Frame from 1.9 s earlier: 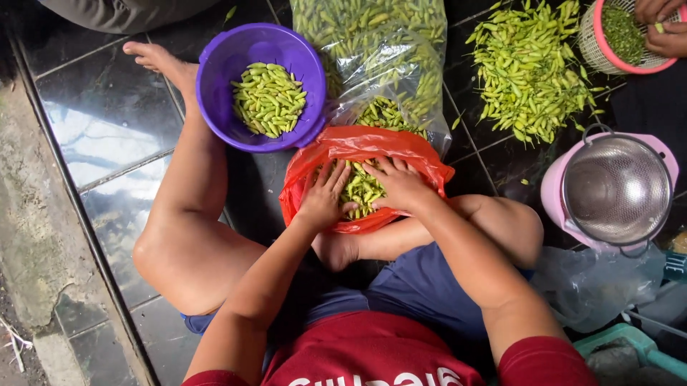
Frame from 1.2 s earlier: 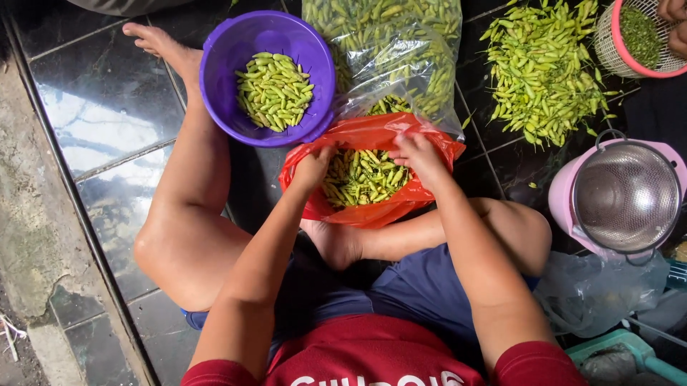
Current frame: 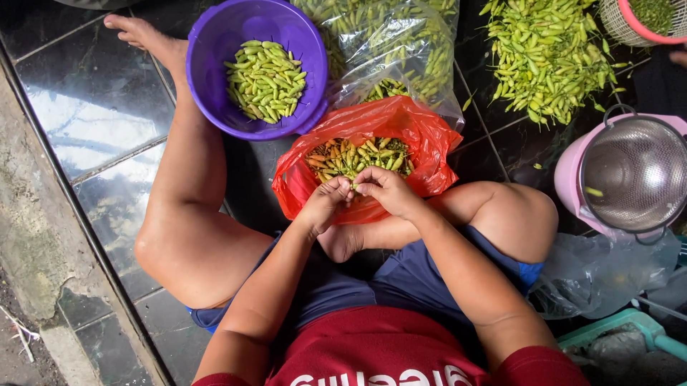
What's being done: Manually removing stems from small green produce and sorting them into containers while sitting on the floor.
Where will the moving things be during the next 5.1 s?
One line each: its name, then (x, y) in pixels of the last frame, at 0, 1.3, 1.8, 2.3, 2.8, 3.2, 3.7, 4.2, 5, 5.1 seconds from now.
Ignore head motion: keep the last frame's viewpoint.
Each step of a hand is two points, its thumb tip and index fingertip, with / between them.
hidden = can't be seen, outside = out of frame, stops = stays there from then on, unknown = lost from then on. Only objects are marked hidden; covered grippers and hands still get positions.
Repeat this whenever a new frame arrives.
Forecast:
handful of green chilies: (351, 184) (362, 180) (363, 183) (404, 163) (378, 171) (368, 172) (366, 173) (381, 160) (370, 173) (371, 174)
left hand: (349, 180)/(350, 188) (358, 185)/(351, 193) (356, 189)/(354, 196) (343, 179)/(340, 178) (344, 178)/(337, 175) (357, 185)/(353, 183) (358, 180)/(357, 183) (345, 170)/(336, 166) (361, 179)/(355, 183) (362, 179)/(359, 183)
right hand: (353, 189)/(351, 183) (366, 177)/(362, 175) (365, 176)/(363, 179) (402, 141)/(398, 145) (377, 160)/(376, 157) (367, 165)/(364, 161) (366, 166)/(364, 168) (386, 153)/(386, 150) (372, 161)/(367, 160) (373, 162)/(367, 161)

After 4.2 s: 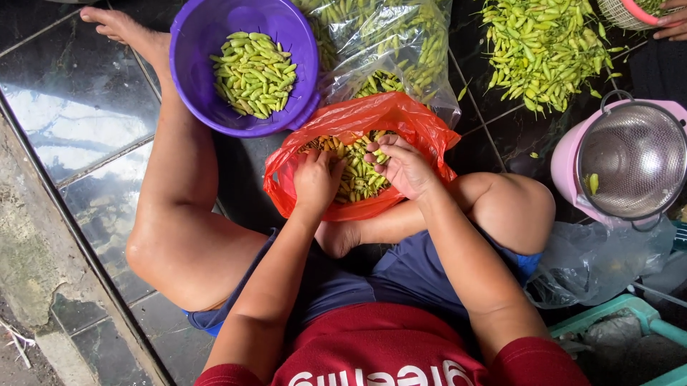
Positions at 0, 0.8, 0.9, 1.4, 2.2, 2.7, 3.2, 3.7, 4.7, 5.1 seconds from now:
handful of green chilies: (378, 152) (367, 165) (369, 166) (386, 156) (370, 173) (398, 151) (389, 158) (371, 161) (386, 167) (377, 172)
left hand: (342, 163)/(333, 158) (358, 172)/(352, 176) (359, 172)/(356, 176) (344, 162)/(347, 160) (364, 179)/(348, 184) (347, 166)/(343, 161) (355, 174)/(355, 167) (351, 162)/(348, 166) (316, 156)/(323, 147) (329, 151)/(326, 151)
right hand: (383, 144)/(383, 142) (369, 153)/(365, 152) (370, 154)/(364, 153) (388, 138)/(383, 139) (365, 161)/(361, 163) (397, 133)/(393, 136) (384, 144)/(381, 139) (355, 168)/(356, 156) (380, 157)/(378, 147) (366, 163)/(364, 153)

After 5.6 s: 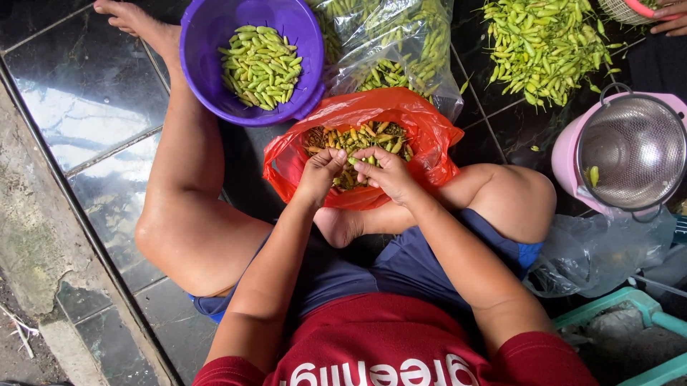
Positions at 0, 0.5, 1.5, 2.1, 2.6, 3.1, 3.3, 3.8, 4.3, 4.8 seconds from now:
handful of green chilies: (363, 162) (382, 160) (367, 163) (380, 162) (389, 157) (377, 169) (371, 163) (367, 164) (372, 168) (388, 162)
left hand: (346, 150)/(346, 160) (321, 144)/(322, 144) (354, 169)/(353, 170) (352, 169)/(352, 174) (317, 161)/(323, 154) (332, 162)/(328, 157) (336, 161)/(336, 146) (353, 165)/(354, 172) (357, 172)/(354, 177) (322, 160)/(321, 156)
right hand: (356, 164)/(354, 156) (377, 145)/(368, 138) (367, 151)/(363, 150) (376, 141)/(373, 146) (387, 136)/(384, 135) (366, 154)/(367, 147) (357, 161)/(357, 154) (361, 154)/(359, 151) (364, 153)/(365, 155) (382, 138)/(377, 138)

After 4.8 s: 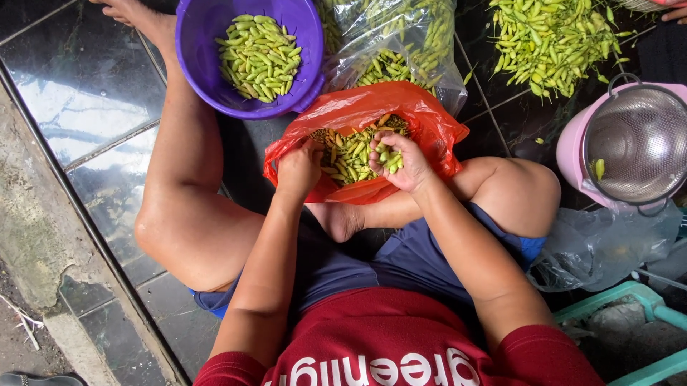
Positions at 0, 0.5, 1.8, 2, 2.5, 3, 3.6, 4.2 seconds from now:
handful of green chilies: (390, 158) (372, 167) (392, 154) (392, 156) (385, 162) (366, 163) (376, 168) (391, 155)
left hand: (323, 155)/(321, 151) (353, 164)/(348, 156) (345, 163)/(353, 159) (358, 175)/(356, 174) (353, 154)/(353, 144) (351, 145)/(351, 147) (349, 145)/(350, 151) (355, 163)/(352, 157)
right hand: (384, 134)/(378, 134) (362, 152)/(363, 147) (387, 127)/(382, 131) (385, 132)/(382, 130) (373, 139)/(375, 137) (351, 159)/(356, 150) (365, 144)/(365, 145) (388, 133)/(387, 131)

